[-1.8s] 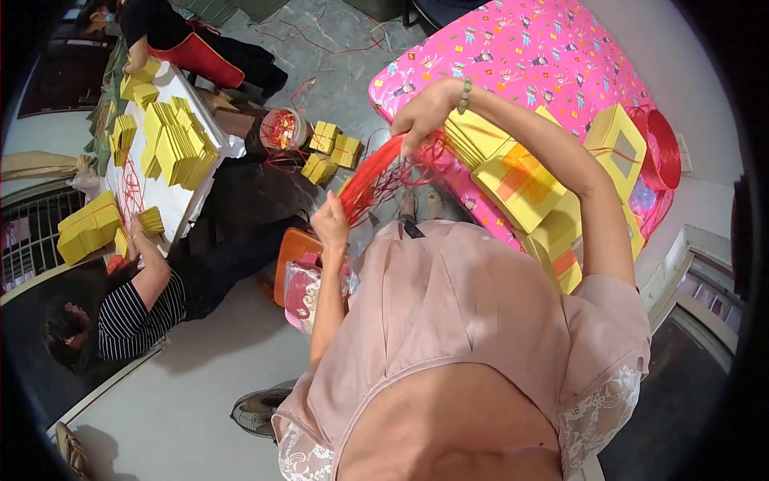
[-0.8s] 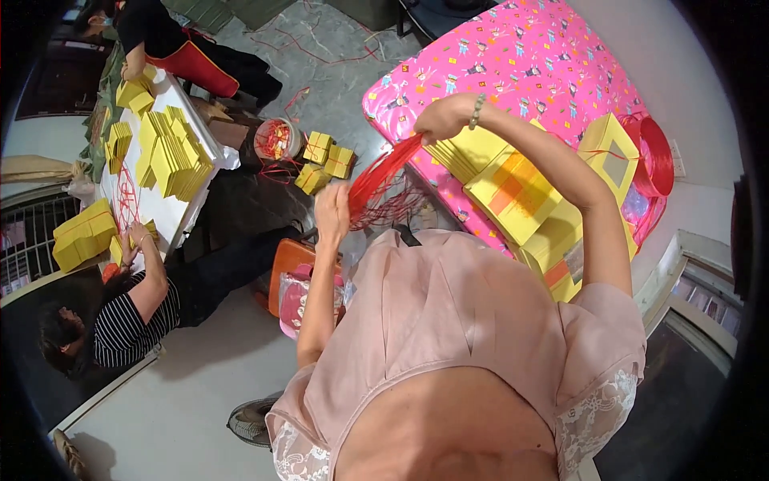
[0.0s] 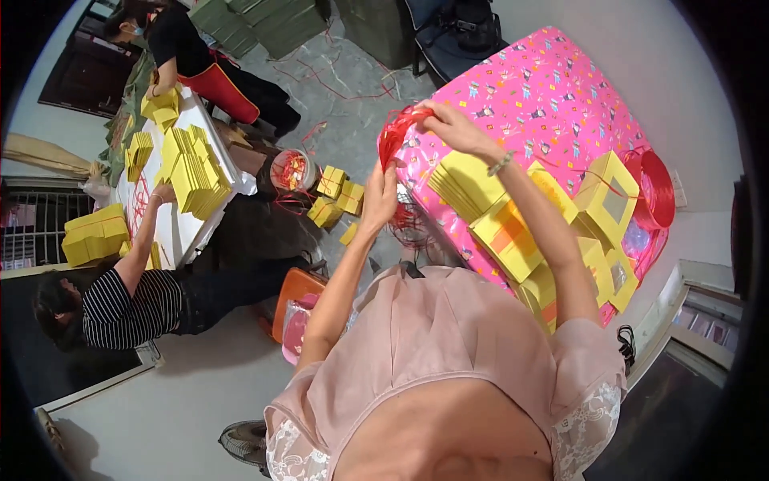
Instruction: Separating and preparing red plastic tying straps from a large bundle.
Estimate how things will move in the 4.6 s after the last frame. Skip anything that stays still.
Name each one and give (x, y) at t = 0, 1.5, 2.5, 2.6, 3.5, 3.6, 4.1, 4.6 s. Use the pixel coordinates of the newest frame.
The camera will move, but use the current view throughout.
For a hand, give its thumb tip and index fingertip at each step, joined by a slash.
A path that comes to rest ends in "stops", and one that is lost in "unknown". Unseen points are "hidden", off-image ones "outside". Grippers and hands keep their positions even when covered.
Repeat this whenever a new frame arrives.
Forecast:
bundle of red plastic tying straps: (388, 150) (373, 145) (369, 188) (368, 187) (362, 184) (363, 175) (386, 187) (379, 178)
left hand: (393, 167)/(399, 164) (356, 108)/(373, 121) (366, 169)/(362, 162) (360, 176)/(356, 185) (334, 175)/(338, 192) (312, 183)/(318, 198) (361, 157)/(372, 162) (326, 177)/(338, 173)
right hand: (420, 124)/(413, 125) (396, 153)/(396, 122) (369, 184)/(380, 179) (371, 193)/(386, 185) (377, 188)/(395, 189) (390, 179)/(409, 181) (372, 182)/(396, 186) (402, 177)/(420, 184)

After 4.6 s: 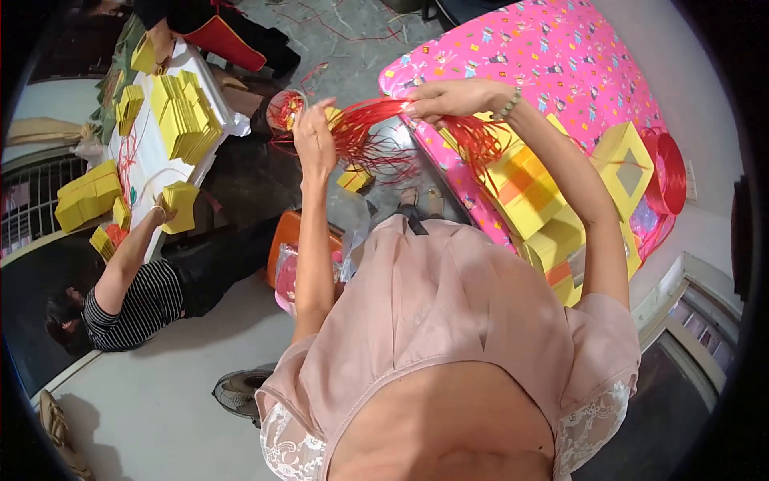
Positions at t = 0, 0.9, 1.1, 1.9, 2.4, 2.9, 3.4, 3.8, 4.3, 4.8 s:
bundle of red plastic tying straps: (379, 112) (411, 129) (436, 133) (436, 94) (385, 110) (300, 132) (306, 150) (367, 147) (365, 142) (366, 150)
left hand: (320, 110)/(334, 107) (386, 124)/(378, 112) (449, 137)/(445, 104) (441, 113)/(445, 116) (362, 82)/(369, 87) (115, 138)/(127, 153) (182, 163)/(187, 164) (362, 128)/(360, 129) (307, 169)/(311, 184) (337, 143)/(338, 160)
right hand: (405, 112)/(425, 121) (455, 127)/(464, 122) (450, 134)/(451, 125) (441, 53)/(421, 55) (395, 60)/(382, 52) (388, 142)/(381, 144) (406, 126)/(425, 133) (363, 161)/(374, 149) (398, 136)/(419, 138) (382, 152)/(405, 153)

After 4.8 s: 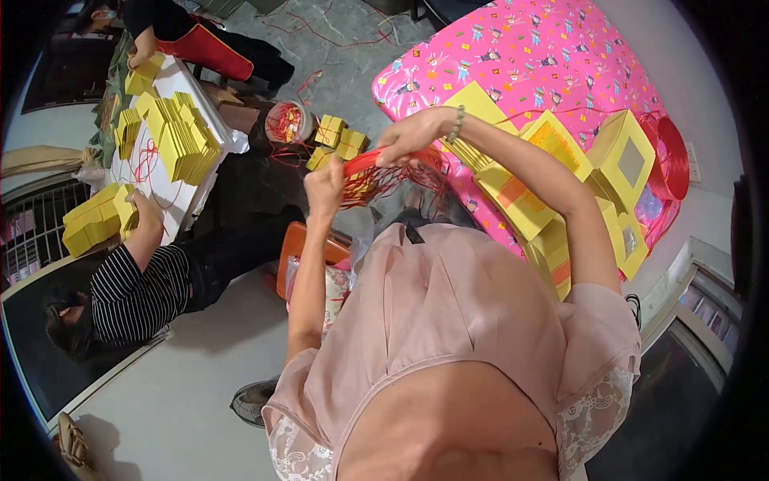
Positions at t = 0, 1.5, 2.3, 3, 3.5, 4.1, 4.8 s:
bundle of red plastic tying straps: (364, 162) (400, 149) (392, 94) (336, 115) (305, 141) (364, 139) (355, 144)
left hand: (335, 157)/(338, 173) (415, 110)/(421, 114) (407, 97)/(406, 94) (239, 42)/(259, 68) (236, 121)/(227, 115) (346, 152)/(349, 139) (361, 149)/(355, 120)
right hand: (380, 165)/(402, 163) (420, 136)/(426, 126) (416, 52)/(400, 59) (341, 143)/(336, 118) (389, 121)/(402, 125) (372, 144)/(393, 137) (347, 158)/(379, 155)

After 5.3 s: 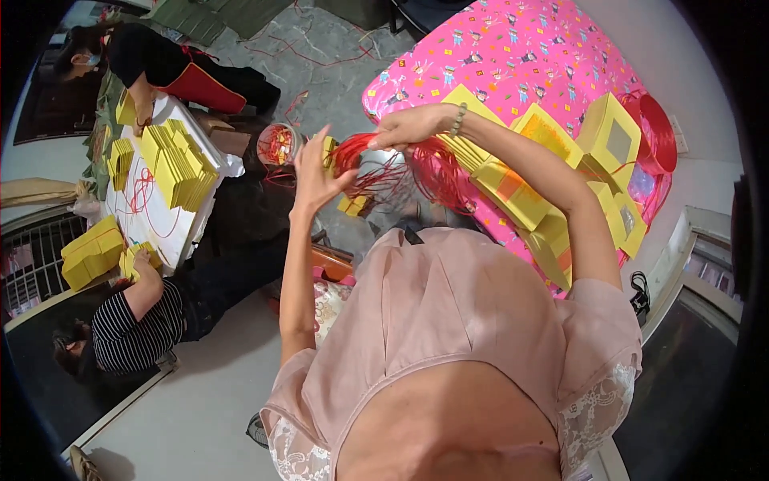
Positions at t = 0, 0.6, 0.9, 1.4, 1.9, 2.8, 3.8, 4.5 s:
bundle of red plastic tying straps: (361, 144) (355, 134) (382, 146) (385, 144) (362, 103) (349, 106) (368, 148) (374, 161)
left hand: (345, 162)/(332, 128) (289, 169)/(285, 153) (400, 158)/(391, 118) (397, 153)/(395, 141) (367, 114)/(378, 124) (296, 52)/(318, 62) (357, 153)/(352, 160) (360, 149)/(356, 172)
right hand: (370, 148)/(397, 148) (421, 132)/(425, 122) (396, 144)/(403, 133) (414, 135)/(417, 127) (416, 67)/(418, 67) (352, 131)/(350, 121) (382, 156)/(399, 146) (380, 176)/(397, 170)

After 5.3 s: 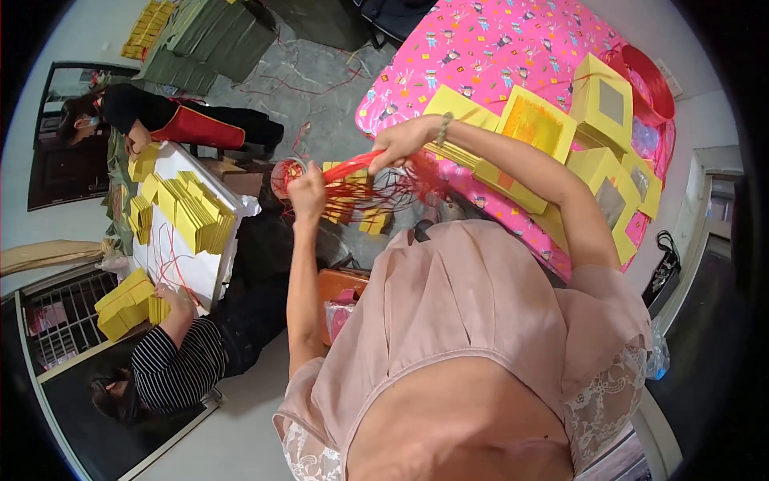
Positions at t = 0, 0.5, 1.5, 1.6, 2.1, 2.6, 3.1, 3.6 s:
bundle of red plastic tying straps: (354, 165) (370, 169) (389, 146) (389, 138) (372, 110) (329, 132) (277, 192) (350, 173)
left hand: (317, 163)/(321, 181) (348, 142)/(355, 149) (395, 155)/(388, 133) (384, 147)/(388, 136) (381, 119)/(391, 126) (266, 92)/(286, 109) (157, 211)/(161, 208) (356, 190)/(341, 155)
right hand: (373, 174)/(397, 168) (359, 165)/(380, 158) (391, 150)/(399, 134) (408, 145)/(413, 128) (377, 79)/(367, 86) (347, 151)/(341, 137) (390, 156)/(399, 156) (362, 169)/(366, 162)

